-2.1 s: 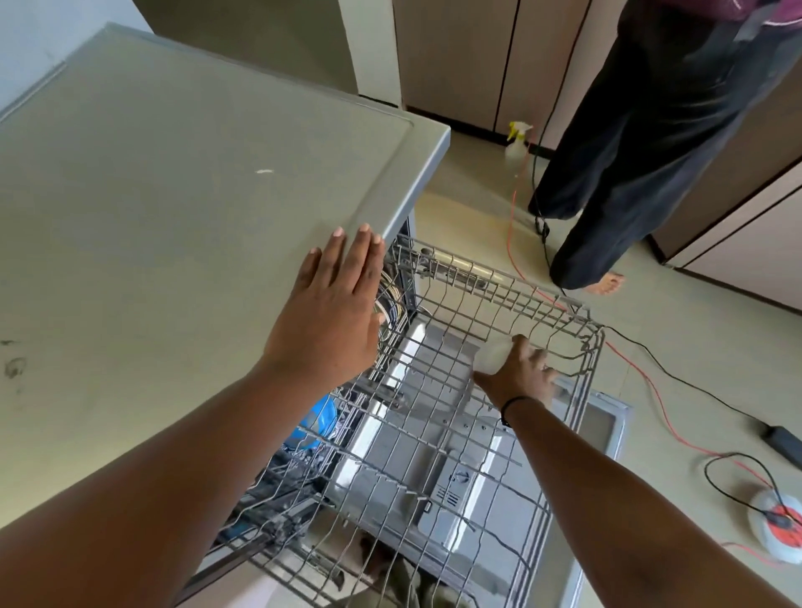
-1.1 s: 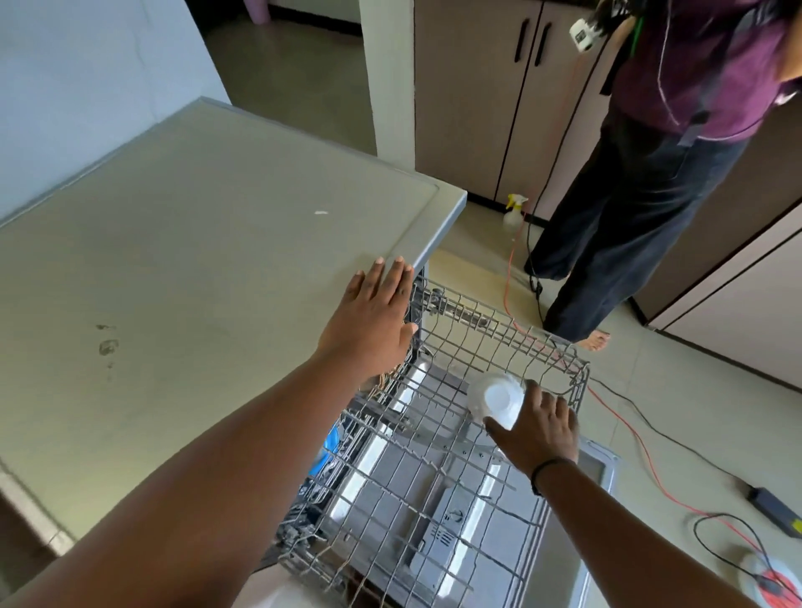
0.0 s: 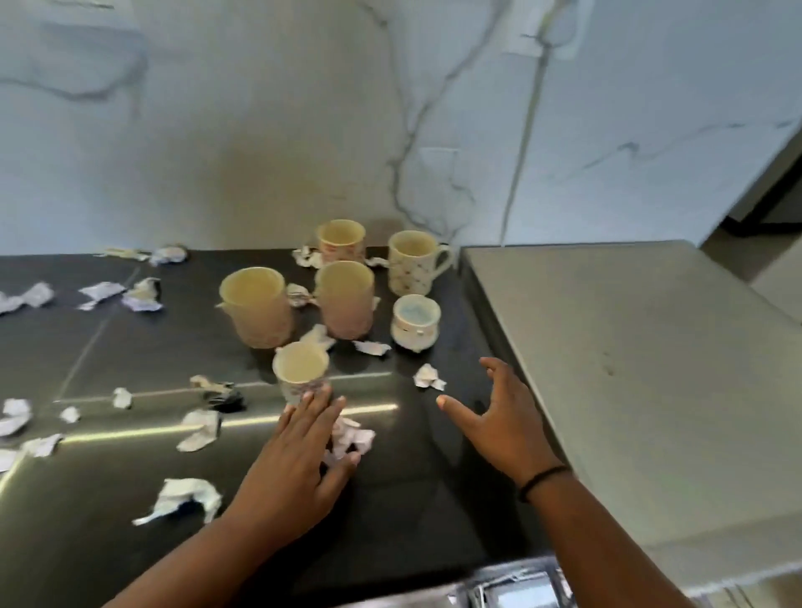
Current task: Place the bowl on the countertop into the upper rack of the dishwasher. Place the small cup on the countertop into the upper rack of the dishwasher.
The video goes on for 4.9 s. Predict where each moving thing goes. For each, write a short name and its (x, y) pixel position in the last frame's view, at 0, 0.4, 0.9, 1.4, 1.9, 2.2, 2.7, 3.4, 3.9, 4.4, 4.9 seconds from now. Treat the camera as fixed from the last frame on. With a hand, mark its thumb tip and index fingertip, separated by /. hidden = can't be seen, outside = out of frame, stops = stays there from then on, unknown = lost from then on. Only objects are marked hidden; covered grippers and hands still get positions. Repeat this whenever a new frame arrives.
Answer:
small white cup with gold pattern: (415, 322) (415, 322) (430, 331) (754, 523) outside outside outside outside stops
left hand: (360, 457)/(347, 394) (318, 459)/(327, 435) (332, 460)/(340, 422) (619, 540)/(615, 491) outside outside outside outside (569, 599)/(549, 533) (373, 499)/(380, 436) (369, 497)/(374, 441)
right hand: (438, 400)/(480, 359) (394, 347)/(447, 311) (405, 344)/(442, 313) (787, 544)/(714, 494) outside outside outside outside (635, 495)/(651, 467) (312, 403)/(346, 356) (271, 386)/(307, 345)

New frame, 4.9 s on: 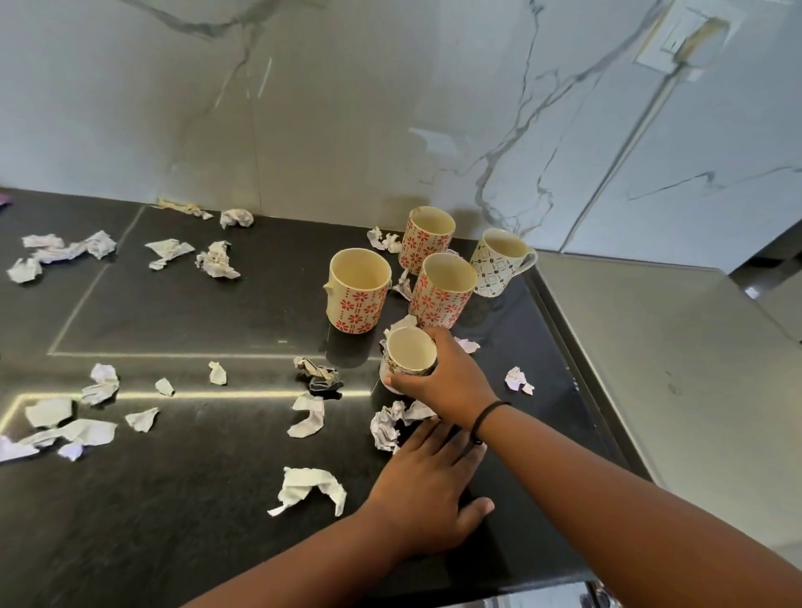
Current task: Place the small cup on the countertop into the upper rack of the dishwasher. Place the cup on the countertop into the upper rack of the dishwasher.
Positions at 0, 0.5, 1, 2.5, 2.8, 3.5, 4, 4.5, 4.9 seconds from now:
small white cup with floral band: (409, 357) (577, 385) outside outside stops
left hand: (489, 498)/(479, 440) (489, 510)/(473, 462) (742, 598)/(718, 540) outside outside (402, 392)/(374, 345) (327, 340)/(282, 301) (319, 342)/(286, 306) (357, 298)/(335, 252)
right hand: (384, 377)/(411, 336) (590, 383)/(559, 350) outside outside outside (563, 438)/(583, 401) (363, 338)/(383, 290) (336, 319)/(361, 267) (368, 317)/(376, 262)

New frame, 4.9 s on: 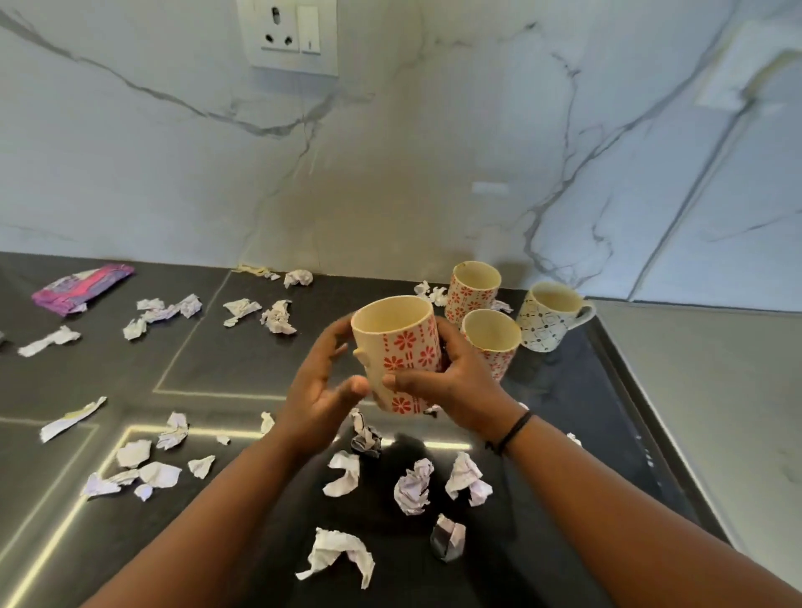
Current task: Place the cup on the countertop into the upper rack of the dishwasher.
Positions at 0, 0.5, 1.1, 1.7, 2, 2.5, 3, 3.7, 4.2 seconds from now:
red floral mug with broken handle: (397, 353) (660, 479) hidden outside outside outside outside outside outside
left hand: (377, 367)/(368, 317) (683, 467)/(636, 399) unknown
right hand: (392, 383)/(406, 326) (776, 571)/(657, 483) unknown

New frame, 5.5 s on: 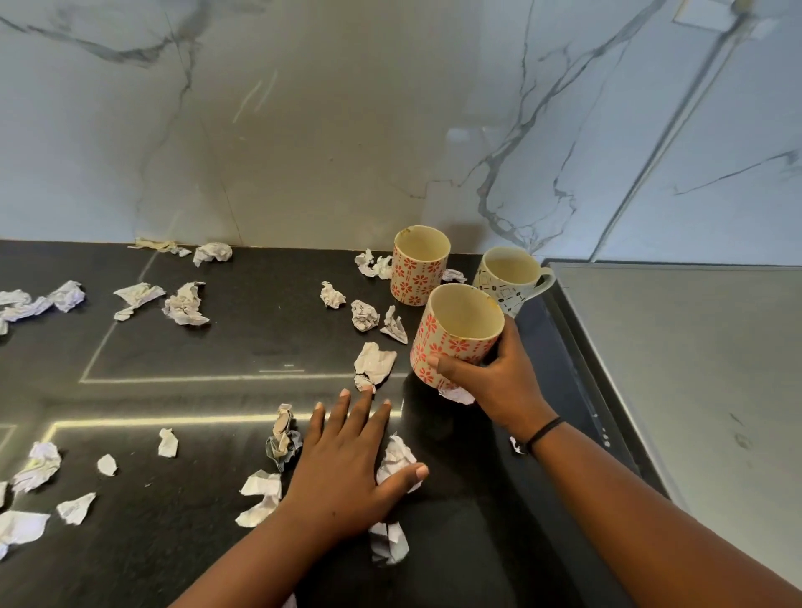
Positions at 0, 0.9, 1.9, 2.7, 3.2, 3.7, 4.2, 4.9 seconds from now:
red floral mug: (456, 336) outside outside outside outside stops
left hand: (424, 459)/(389, 389) outside outside outside outside outside outside/(659, 579) (472, 402)/(440, 348)
right hand: (432, 365)/(470, 305) outside outside outside outside outside outside/(792, 580) (495, 364)/(540, 312)

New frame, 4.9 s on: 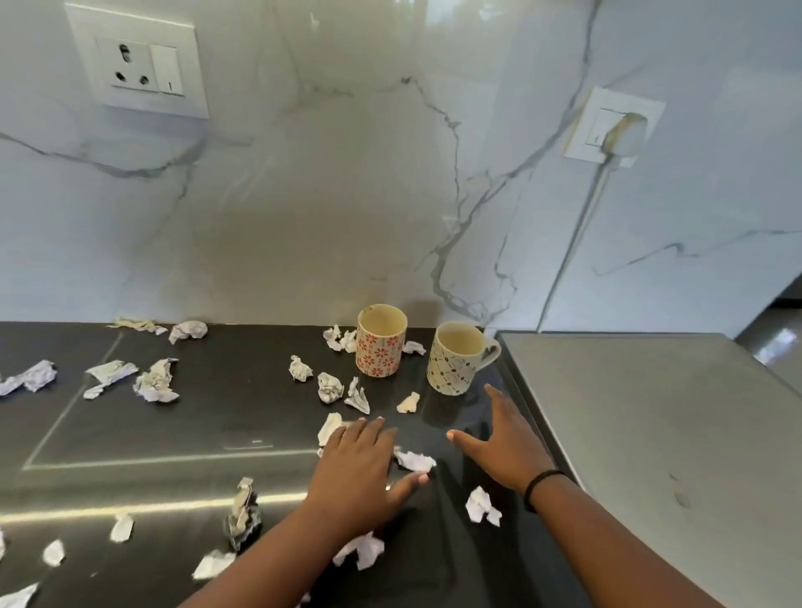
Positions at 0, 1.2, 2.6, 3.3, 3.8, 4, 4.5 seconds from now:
white mug with dotted lattice pattern: (456, 357) (505, 372) outside outside outside outside outside
left hand: (425, 469)/(397, 418) (539, 386)/(501, 340) outside outside outside outside outside
right hand: (448, 432)/(487, 381) (538, 403)/(505, 397) outside outside outside outside outside

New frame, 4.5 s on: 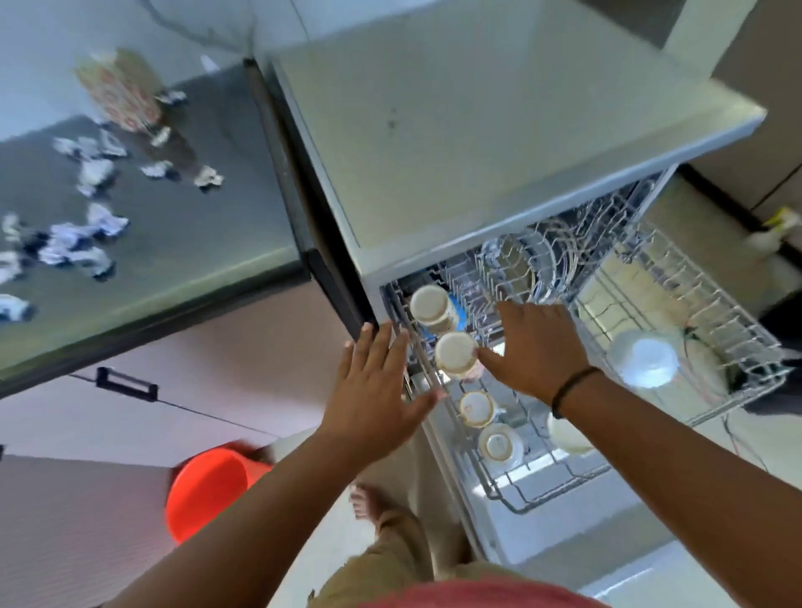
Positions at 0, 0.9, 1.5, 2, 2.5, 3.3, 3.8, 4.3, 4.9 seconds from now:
red floral mug: (120, 90) (120, 90) (120, 90) (122, 89) (56, 75) (169, 176) (611, 326) (582, 353) (527, 354)
left hand: (441, 383)/(401, 318) outside/(2, 263) (65, 206)/(57, 189) (103, 166)/(77, 158) (60, 123)/(41, 101) (131, 136)/(195, 166) (539, 304)/(524, 330) (474, 390)/(460, 359) (462, 386)/(459, 364)
right hand: (473, 352)/(500, 315) (101, 278)/(118, 219) (105, 185)/(127, 148) (99, 112)/(137, 76) (36, 96)/(61, 50) (118, 207)/(211, 123) (582, 341)/(663, 302) (554, 371)/(593, 326) (516, 374)/(532, 331)

